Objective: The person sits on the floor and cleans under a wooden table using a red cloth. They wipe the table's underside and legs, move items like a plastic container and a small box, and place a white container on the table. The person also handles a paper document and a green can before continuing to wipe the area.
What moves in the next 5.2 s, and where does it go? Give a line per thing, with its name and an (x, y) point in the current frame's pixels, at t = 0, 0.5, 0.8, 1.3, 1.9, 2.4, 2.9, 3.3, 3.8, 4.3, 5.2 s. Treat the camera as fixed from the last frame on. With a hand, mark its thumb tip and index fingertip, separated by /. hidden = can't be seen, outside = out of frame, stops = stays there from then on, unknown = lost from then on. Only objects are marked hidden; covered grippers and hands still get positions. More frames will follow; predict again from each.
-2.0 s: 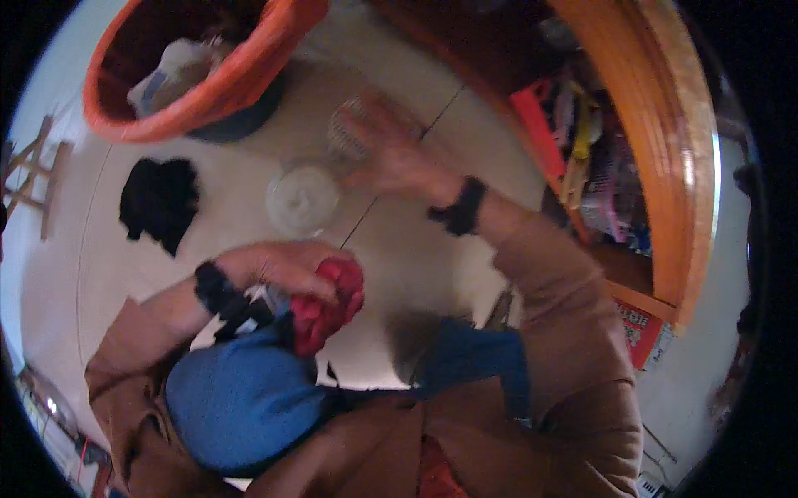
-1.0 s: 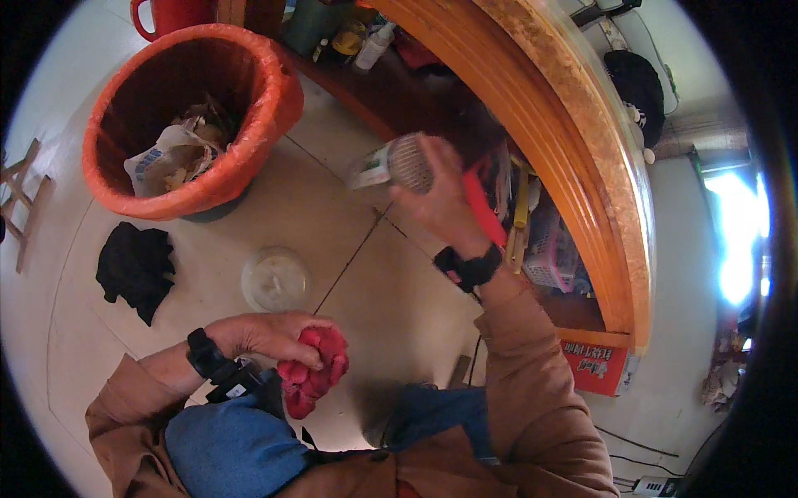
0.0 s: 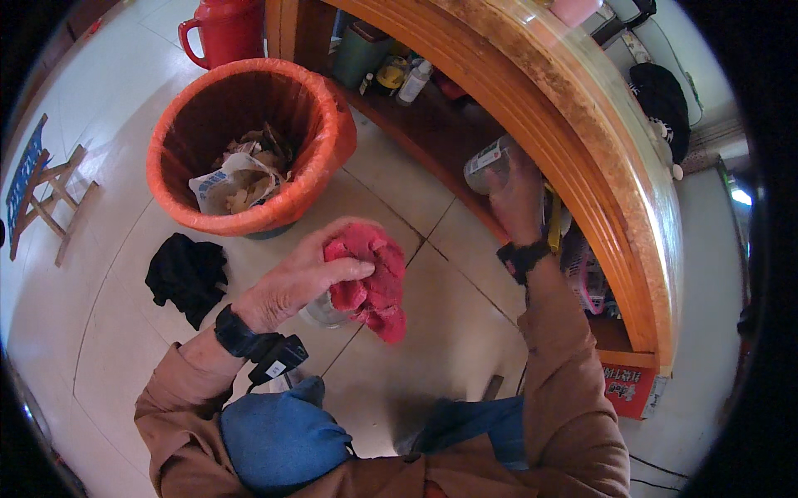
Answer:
red cloth: (370, 281) (408, 228) (432, 219) (425, 234) (430, 245) (430, 194) (443, 169) (516, 282) (484, 254) (438, 142) (452, 121)
trash bin with orange liner: (249, 149) (249, 149) (249, 149) (248, 155) (124, 152) (130, 167) stops
left hand: (372, 269)/(383, 233) (380, 230)/(382, 219) (228, 216)/(268, 222) (196, 203)/(205, 197) (103, 192)/(113, 188) (201, 236)/(196, 226) (280, 290)/(267, 260) (281, 291)/(269, 258) (284, 293)/(274, 259) (283, 294)/(275, 263) (259, 289)/(257, 248)
right hand: (489, 173)/(512, 138) (412, 232)/(411, 204) (444, 215)/(439, 196) (437, 230)/(435, 212) (433, 240)/(433, 229) (436, 189)/(439, 175) (447, 169)/(454, 155) (519, 289)/(527, 261) (498, 249)/(498, 226) (446, 139)/(450, 130) (449, 126)/(457, 116)

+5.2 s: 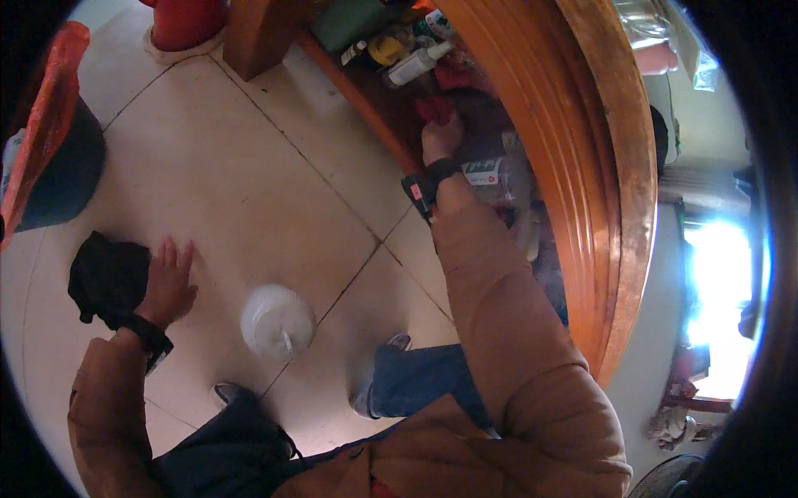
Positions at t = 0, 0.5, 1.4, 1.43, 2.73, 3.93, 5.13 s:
red cloth: (434, 111) (453, 84) hidden hidden (424, 104) stops
small white spray bottle: (416, 65) (416, 65) (418, 64) (418, 65) (475, 124) stops
small jar with yellow band: (404, 44) (404, 44) (404, 44) (404, 44) (404, 44) (442, 80) (448, 147)
left hand: (192, 292)/(188, 242) (203, 306)/(191, 248) stops
right hand: (429, 115)/(440, 105) (438, 97)/(450, 93) (409, 61)/(444, 47) (409, 61)/(443, 47) (466, 122)/(482, 121) (458, 70)/(468, 62) (451, 149)/(475, 125)

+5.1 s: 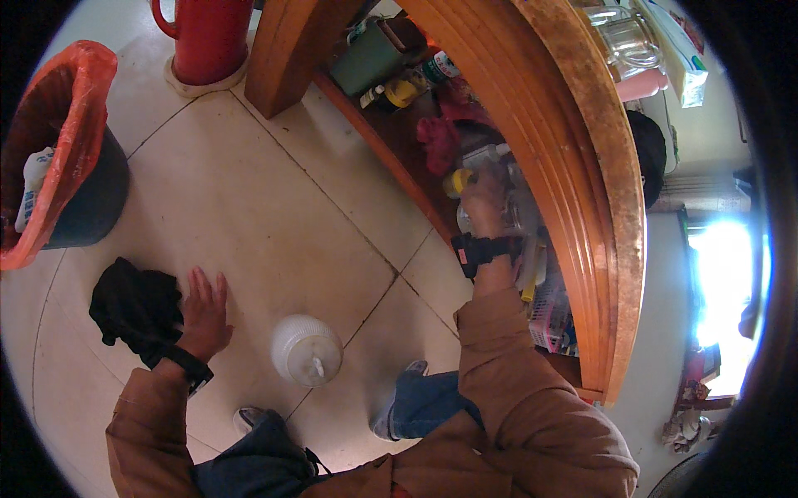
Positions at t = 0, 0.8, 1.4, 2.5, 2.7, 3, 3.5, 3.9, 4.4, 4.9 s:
small jar with yellow lid: (399, 93) (399, 93) (434, 227) (490, 239) (489, 232) (493, 220) (487, 221) (490, 220) (494, 218) (498, 217)
tiny dark bottle with white cap: (372, 96) (372, 96) (372, 96) (372, 96) (372, 96) (372, 96) (372, 96) (372, 96) (374, 98) (427, 186)
right hand: (463, 183)/(484, 160) (393, 90)/(413, 75) (435, 239)/(450, 203) (485, 245)/(500, 231) (486, 237)/(502, 224) (489, 228)/(507, 211) (479, 236)/(502, 202) (385, 128)/(399, 119) (372, 100)/(375, 100) (431, 189)/(428, 185)

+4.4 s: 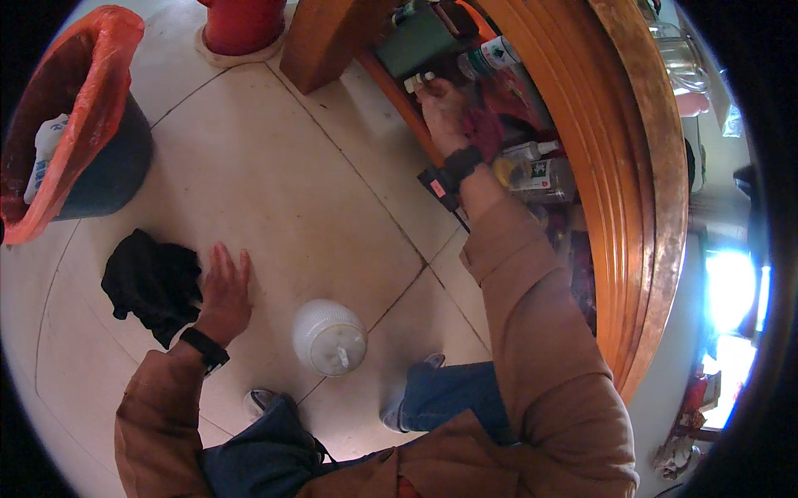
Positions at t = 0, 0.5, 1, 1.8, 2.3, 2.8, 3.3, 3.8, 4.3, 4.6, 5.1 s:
red cloth: (483, 129) (483, 129) (483, 129) (483, 129) (483, 129) (483, 129) (483, 129) (469, 121) (464, 104) (439, 93) (452, 136)
tiny dark bottle with white cap: (418, 82) (466, 179) (500, 201) (506, 195) (508, 196) (509, 196) (511, 197) hidden hidden hidden hidden
green tin with copper lid: (419, 42) (419, 42) (419, 42) (419, 42) (422, 37) (398, 76) (302, 198) stops
right hand: (415, 85)/(418, 85) (469, 182)/(467, 178) (500, 207)/(499, 207) (492, 199)/(488, 202) (426, 47)/(466, 27) (395, 114)/(453, 49) (305, 241)/(324, 157) (468, 127)/(484, 109) (461, 108)/(468, 92) (442, 99)/(440, 78) (456, 146)/(459, 119)

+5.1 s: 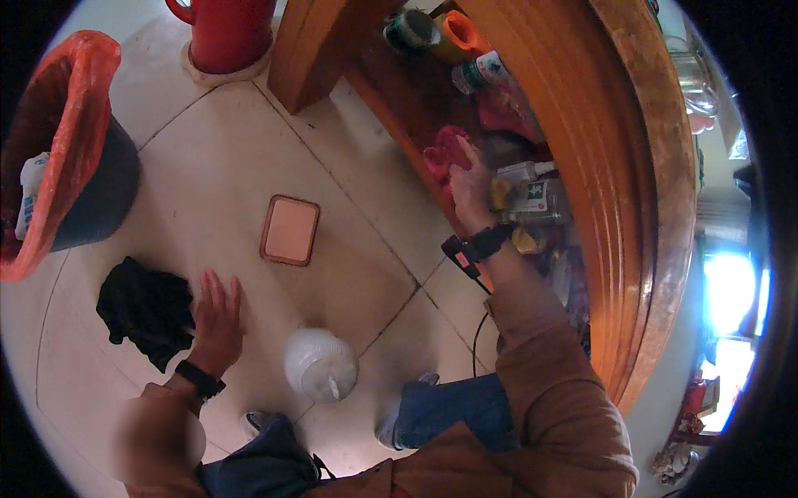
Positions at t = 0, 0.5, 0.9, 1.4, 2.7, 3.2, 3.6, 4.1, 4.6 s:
red cloth: (446, 154) (395, 91) (405, 100) (405, 100) (379, 63) (382, 57) (388, 58) (429, 70) (441, 94)
short green can: (411, 32) (411, 32) (410, 29) (458, 67) hidden hidden (466, 172) stops
left hand: (240, 330)/(232, 281) (240, 326)/(232, 280) (235, 324)/(234, 284) (243, 326)/(234, 284) (241, 327)/(233, 284) (246, 330)/(233, 284) (242, 333)/(233, 285) (241, 324)/(235, 283) (235, 315)/(235, 279)
right hand: (450, 165)/(454, 137) (389, 94)/(400, 69) (414, 52)/(426, 39) (467, 92)/(473, 88) (380, 72)/(377, 50) (383, 62)/(378, 43) (393, 64)/(391, 46) (425, 73)/(427, 66) (438, 93)/(444, 89)

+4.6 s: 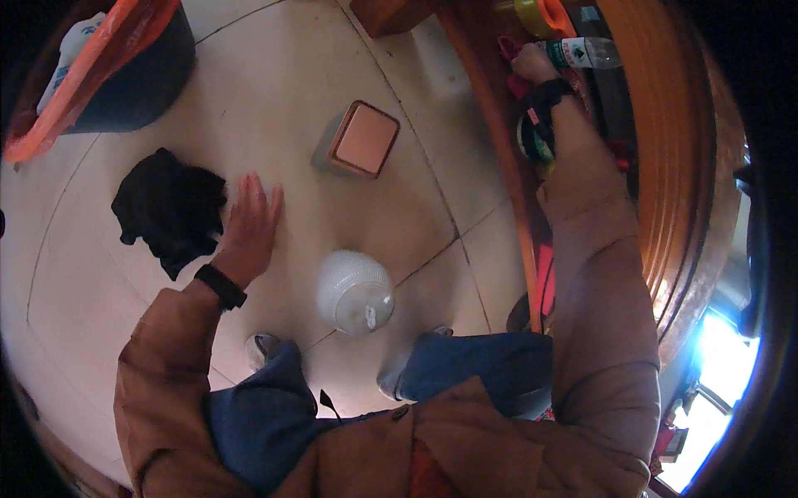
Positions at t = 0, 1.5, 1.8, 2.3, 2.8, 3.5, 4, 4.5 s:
red cloth: (512, 62) (502, 69) (495, 62) (487, 10) (459, 18) (499, 118) outside outside
left hand: (265, 226)/(275, 189) (265, 236)/(271, 188) (266, 229)/(272, 192) (267, 230)/(272, 193) (265, 226)/(272, 191) (489, 203)/(485, 76) (550, 10)/outside (581, 7)/outside
right hand: (512, 60)/(517, 59) (502, 76)/(512, 67) (504, 60)/(509, 54) (490, 4)/outside (465, 27)/(459, 11) (531, 130)/(521, 79) (590, 199)/(557, 134) (543, 295)/(523, 277)

